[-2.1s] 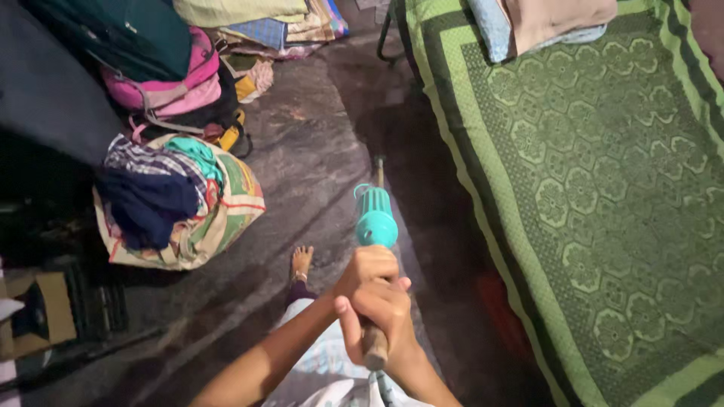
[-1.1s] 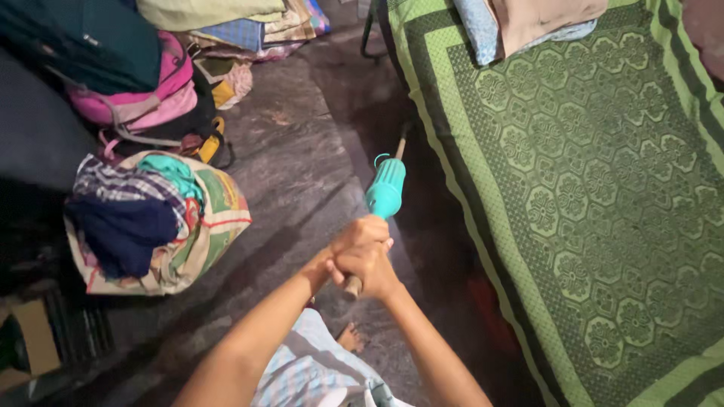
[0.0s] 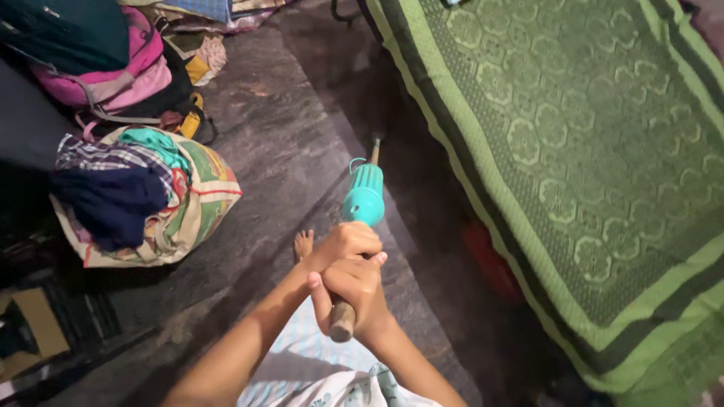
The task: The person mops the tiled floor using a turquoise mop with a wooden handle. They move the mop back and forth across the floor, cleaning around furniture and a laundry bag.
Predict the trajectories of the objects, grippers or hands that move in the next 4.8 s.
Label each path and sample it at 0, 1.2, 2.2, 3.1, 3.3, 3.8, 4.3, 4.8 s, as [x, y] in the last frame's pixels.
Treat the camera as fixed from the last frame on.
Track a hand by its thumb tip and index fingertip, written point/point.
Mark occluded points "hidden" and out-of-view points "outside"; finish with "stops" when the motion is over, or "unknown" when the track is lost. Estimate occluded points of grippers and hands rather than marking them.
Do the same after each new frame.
turquoise mop with wooden handle: [364, 200] [364, 165] [365, 315] [374, 313] [387, 265] [407, 232] outside outside
left hand: [384, 259]/[359, 257] [376, 215]/[362, 212] [379, 364]/[353, 359] [388, 364]/[363, 355] [398, 310]/[379, 305] [417, 274]/[400, 270] outside outside
right hand: [316, 277]/[334, 297] [287, 226]/[315, 239] outside outside [331, 337]/[350, 366] [365, 282]/[377, 307] outside outside

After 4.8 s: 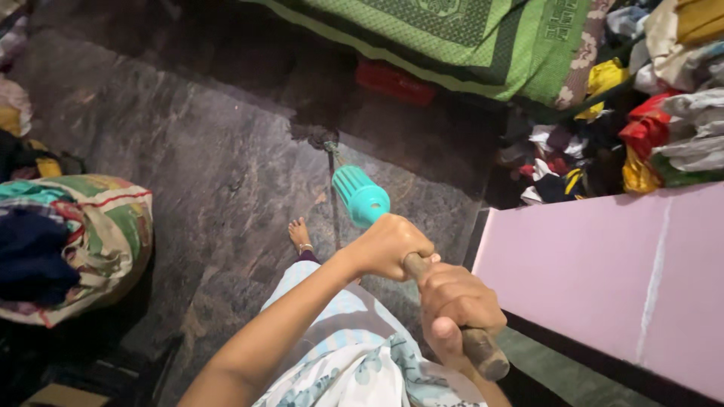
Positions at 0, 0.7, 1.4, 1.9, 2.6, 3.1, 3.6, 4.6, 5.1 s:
turquoise mop with wooden handle: [365, 201] [319, 74] [376, 176] [394, 287] [305, 132] [255, 106] [353, 155] [297, 166] [196, 176]
left hand: [431, 263]/[415, 260] [355, 130]/[342, 134] [439, 214]/[431, 213] [488, 282]/[468, 291] [387, 145]/[376, 157] [320, 124]/[313, 132] [428, 152]/[419, 165] [385, 151]/[377, 156] [265, 168]/[263, 177]
right hand: [439, 322]/[441, 325] [305, 145]/[325, 153] [442, 250]/[460, 261] [593, 393]/[568, 374] [412, 159]/[416, 169] [317, 154]/[334, 150] [474, 192]/[482, 186] [419, 133]/[428, 151] [261, 192]/[278, 192]

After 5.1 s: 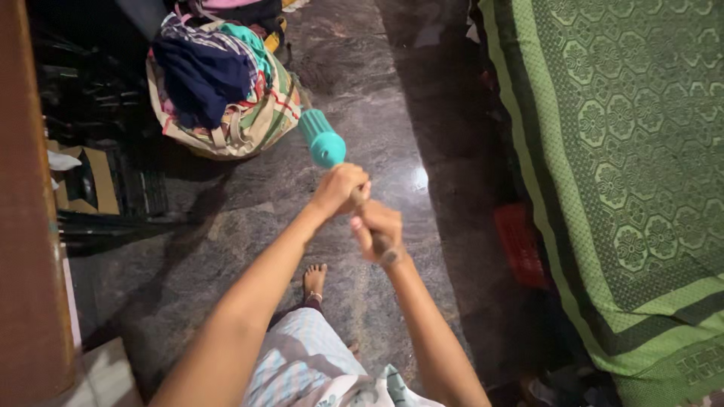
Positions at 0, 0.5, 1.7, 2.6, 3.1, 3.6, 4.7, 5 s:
turquoise mop with wooden handle: [325, 145] [388, 253] [482, 340] [487, 337] outside outside outside outside
left hand: [366, 186]/[358, 189] [426, 292]/[415, 296] [472, 384]/[452, 380] [472, 394]/[459, 381] outside outside outside outside
right hand: [354, 217]/[362, 229] [406, 373]/[423, 388] outside outside outside outside outside outside

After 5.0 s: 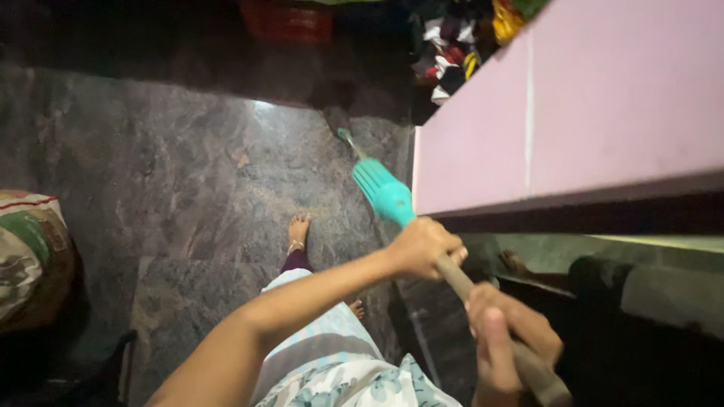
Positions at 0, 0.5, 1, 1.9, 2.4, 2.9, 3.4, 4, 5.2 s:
turquoise mop with wooden handle: [388, 196] [440, 268] [428, 192] [432, 197] [456, 336] [398, 327] [246, 335] [122, 385] [208, 220]
left hand: [465, 254]/[443, 256] [498, 348]/[481, 340] [468, 262]/[453, 259] [489, 257]/[463, 251] [574, 400]/[538, 383] [495, 396]/[493, 385] [353, 346]/[341, 345] [247, 307]/[241, 322] [307, 179]/[302, 194]
right hand: [486, 309]/[478, 318] outside [472, 326]/[472, 329] [460, 316]/[481, 330] outside unknown

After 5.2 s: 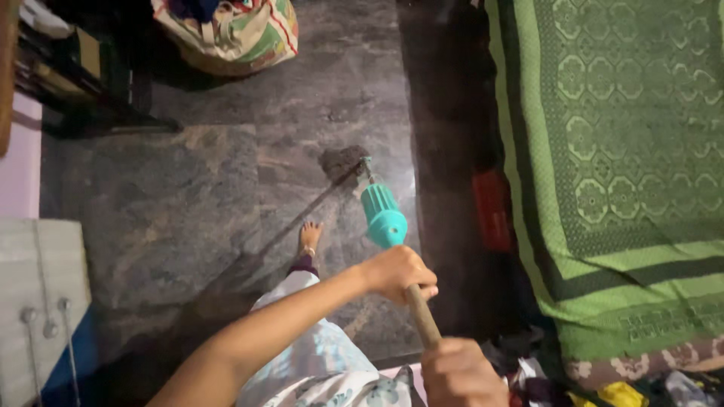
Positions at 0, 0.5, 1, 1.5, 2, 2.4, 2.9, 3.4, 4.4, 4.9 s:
turquoise mop with wooden handle: [386, 222] [379, 102] [385, 177] [399, 317] [379, 212] [334, 103] [344, 118] [423, 285] [364, 130] [326, 15]
left hand: [433, 291]/[415, 286] [401, 153]/[394, 152] [438, 236]/[418, 235] [482, 386]/[448, 371] [452, 276]/[428, 274] [377, 158]/[366, 161] [385, 177]/[375, 178] [492, 337]/[469, 339] [411, 188]/[397, 192] [361, 79]/[345, 81]
right hand: outside/[452, 399] [366, 163]/[379, 178] [425, 279]/[429, 291] outside [469, 383]/[465, 364] [347, 183]/[356, 194] [363, 199]/[371, 211] outside [405, 222]/[415, 236] [319, 97]/[334, 103]

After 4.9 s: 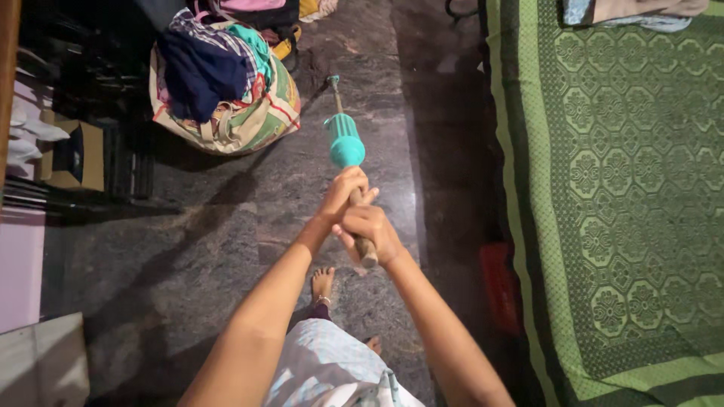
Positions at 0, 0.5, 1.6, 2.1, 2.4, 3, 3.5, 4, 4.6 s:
turquoise mop with wooden handle: [346, 146] [423, 257] [492, 240] [456, 122] [466, 149] [475, 404] [454, 365] [448, 226] [449, 248]
left hand: [378, 194]/[362, 194] [474, 332]/[454, 319] [502, 311]/[487, 300] [464, 168]/[450, 170] [484, 202]/[468, 202] outside outside [470, 294]/[452, 288] [486, 306]/[477, 298]
right hand: [342, 229]/[356, 235] [454, 389]/[479, 402] [518, 360]/[521, 361] [428, 173]/[441, 187] [455, 208]/[463, 225] outside outside [431, 322]/[433, 335] [451, 323]/[453, 330]

